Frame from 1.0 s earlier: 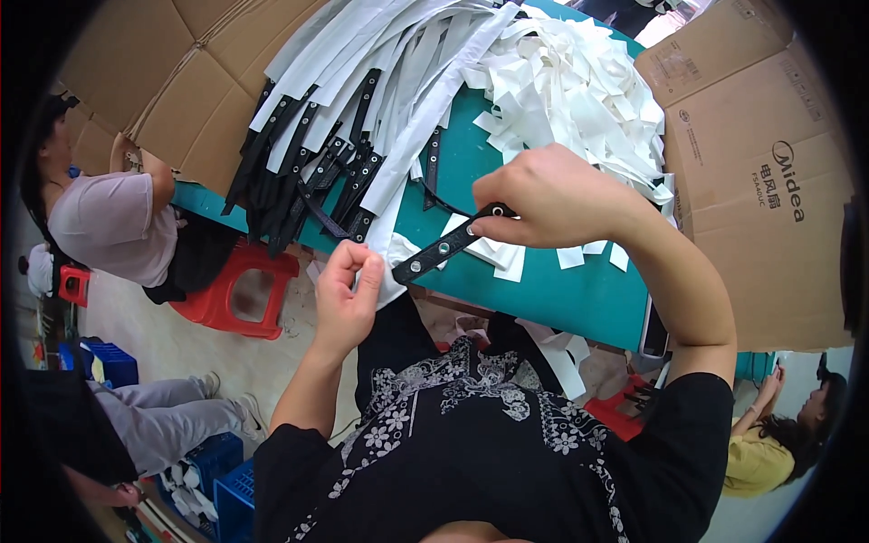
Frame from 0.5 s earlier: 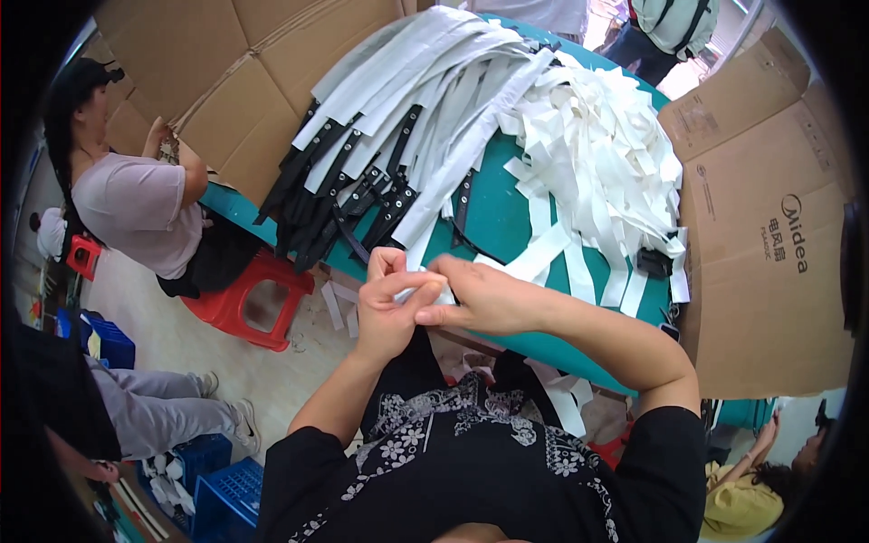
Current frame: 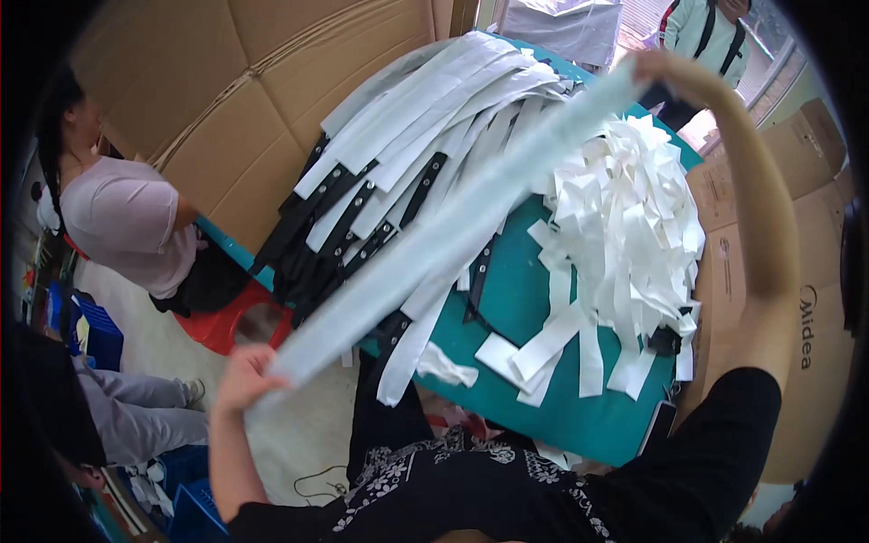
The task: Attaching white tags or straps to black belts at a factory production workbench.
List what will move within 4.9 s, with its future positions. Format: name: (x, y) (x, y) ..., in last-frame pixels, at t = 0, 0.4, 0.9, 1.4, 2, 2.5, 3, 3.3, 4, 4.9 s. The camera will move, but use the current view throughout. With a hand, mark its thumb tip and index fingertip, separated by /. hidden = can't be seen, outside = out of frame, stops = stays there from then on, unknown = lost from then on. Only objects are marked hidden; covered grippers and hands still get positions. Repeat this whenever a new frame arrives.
black eyelet belt in white sleeve: (455, 224) (423, 91) hidden hidden hidden hidden hidden hidden hidden hidden
black eyelet belt in white sleeve: (498, 208) (498, 208) (504, 174) (492, 110) (461, 92) stops
pile of white-sleeved black belts: (401, 156) (401, 156) (401, 156) (419, 156) (415, 143) (393, 162) (407, 171) (416, 172) (422, 165) (413, 195)
heap of white paper strips: (625, 224) (625, 224) (625, 224) (625, 224) (625, 224) (625, 224) (625, 224) (625, 224) (629, 189) (618, 191)
left hand: (291, 371)/(282, 369) (381, 67)/(377, 54) (489, 269)/(477, 245) (478, 223)/(490, 217) (396, 162)/(435, 151) (383, 150)/(419, 141) (348, 156)/(402, 140) (361, 147)/(411, 134) (352, 149)/(400, 134) (375, 176)/(405, 143)
right hand: (634, 75)/(628, 73) (510, 99)/(505, 86) (508, 184)/(504, 199) (462, 112)/(456, 119) (506, 148)/(502, 159) (431, 155)/(435, 171) (491, 220)/(496, 226) (503, 221)/(511, 234) (628, 232)/(624, 211) (501, 242)/(492, 226)

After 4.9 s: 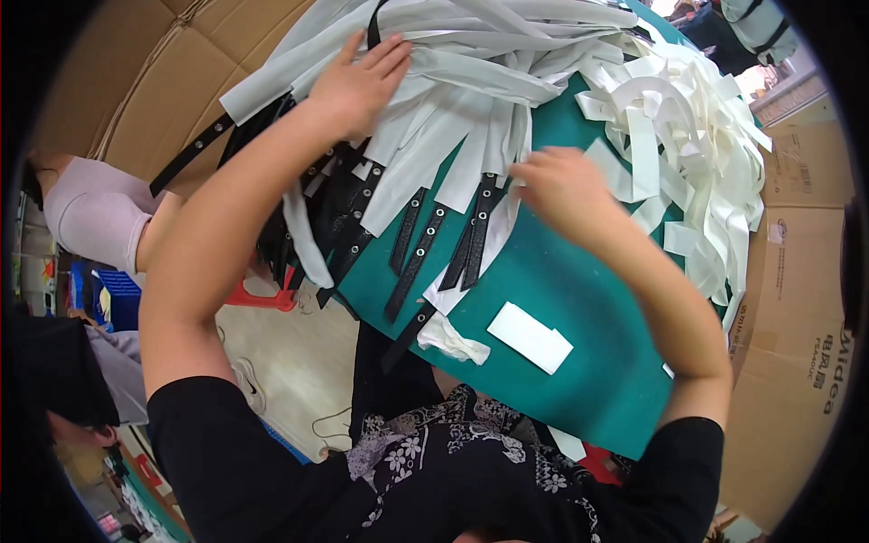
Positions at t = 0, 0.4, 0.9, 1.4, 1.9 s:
pile of white-sleeved black belts: (421, 122) (405, 111) (397, 93) (405, 82) (412, 84)
left hand: (364, 103)/(402, 59) (353, 109)/(393, 62) (352, 74)/(401, 46) (352, 57)/(402, 35) (348, 48)/(383, 42)
right hand: (531, 188)/(520, 166) (485, 175)/(460, 164) (426, 121)/(400, 106) (437, 117)/(408, 98) (517, 153)/(493, 140)

